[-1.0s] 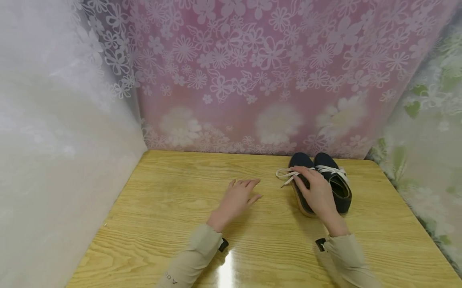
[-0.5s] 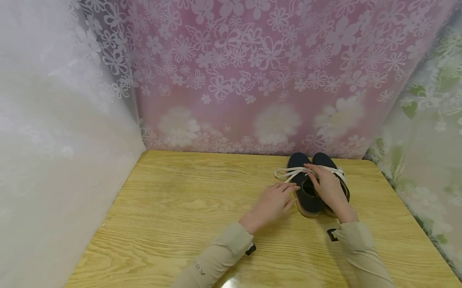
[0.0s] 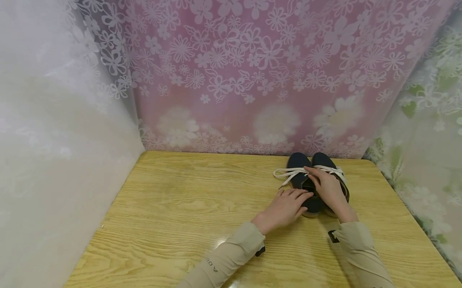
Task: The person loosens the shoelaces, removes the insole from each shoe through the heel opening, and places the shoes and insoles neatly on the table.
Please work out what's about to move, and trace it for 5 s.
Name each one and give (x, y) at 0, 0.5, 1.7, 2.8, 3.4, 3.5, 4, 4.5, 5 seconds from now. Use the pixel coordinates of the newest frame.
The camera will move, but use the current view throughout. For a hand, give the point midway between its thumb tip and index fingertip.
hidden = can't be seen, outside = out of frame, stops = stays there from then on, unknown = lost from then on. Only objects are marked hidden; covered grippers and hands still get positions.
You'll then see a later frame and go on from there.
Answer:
navy sneaker with white laces: (304, 183) (302, 185) (288, 190) (285, 191) (279, 194) (278, 195) (274, 197) (273, 196) (271, 196)
left hand: (315, 200) (309, 200) (285, 202) (284, 195) (274, 195) (272, 195) (266, 196) (270, 196) (266, 193)
right hand: (311, 172) (307, 173) (291, 181) (300, 182) (295, 188) (293, 190) (290, 193) (286, 189) (284, 190)

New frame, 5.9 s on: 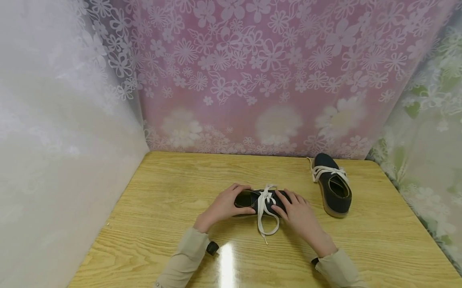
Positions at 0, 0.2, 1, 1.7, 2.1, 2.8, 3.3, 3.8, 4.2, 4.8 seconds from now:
left hand: (258, 199) (256, 199) (252, 202) (251, 201) (251, 200) (258, 203) (257, 201) (252, 192) (243, 186) (256, 196)
right hand: (278, 199) (277, 200) (272, 203) (265, 201) stops

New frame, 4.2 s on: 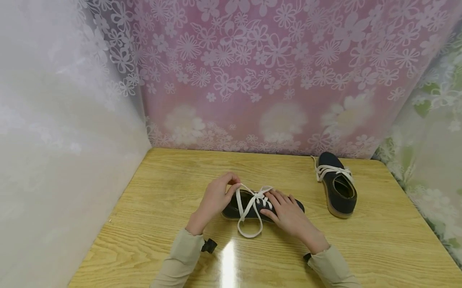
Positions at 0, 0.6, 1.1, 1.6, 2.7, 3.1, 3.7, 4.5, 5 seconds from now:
left hand: (246, 185) (259, 195) (250, 185) (258, 194) (259, 196) (250, 183) (261, 196) (250, 192) (254, 191)

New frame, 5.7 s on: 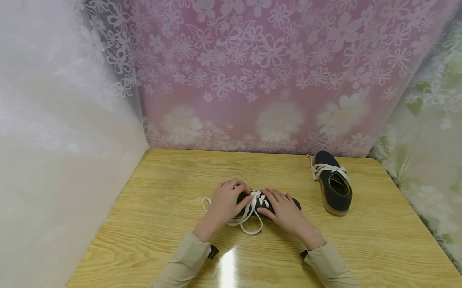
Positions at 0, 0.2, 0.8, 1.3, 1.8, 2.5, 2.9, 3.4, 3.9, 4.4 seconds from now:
left hand: (255, 196) (255, 197) (256, 175) (258, 195) (252, 166) (261, 192) (257, 187) (262, 194) (264, 200) (263, 196)

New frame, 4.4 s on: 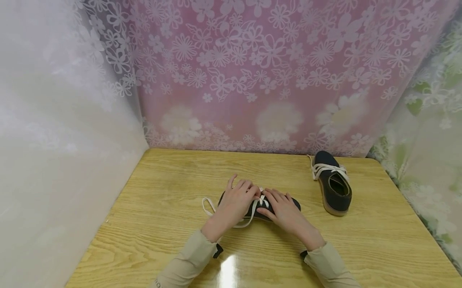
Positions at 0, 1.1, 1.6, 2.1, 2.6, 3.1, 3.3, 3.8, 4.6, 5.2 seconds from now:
left hand: (262, 197) (261, 198) (255, 195) (262, 198) (261, 197) (242, 181) (247, 189) (256, 199) (238, 174) (249, 207)

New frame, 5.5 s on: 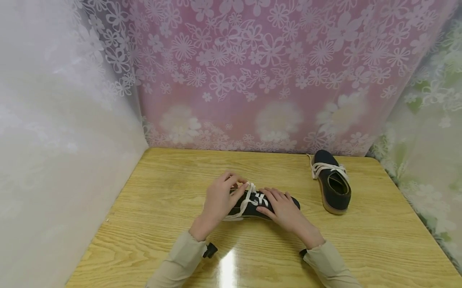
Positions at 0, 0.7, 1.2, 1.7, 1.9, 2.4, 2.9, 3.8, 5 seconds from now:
left hand: (252, 185) (254, 193) (258, 204) (254, 179) (251, 174) (252, 200) (255, 198) (257, 171) (256, 208)

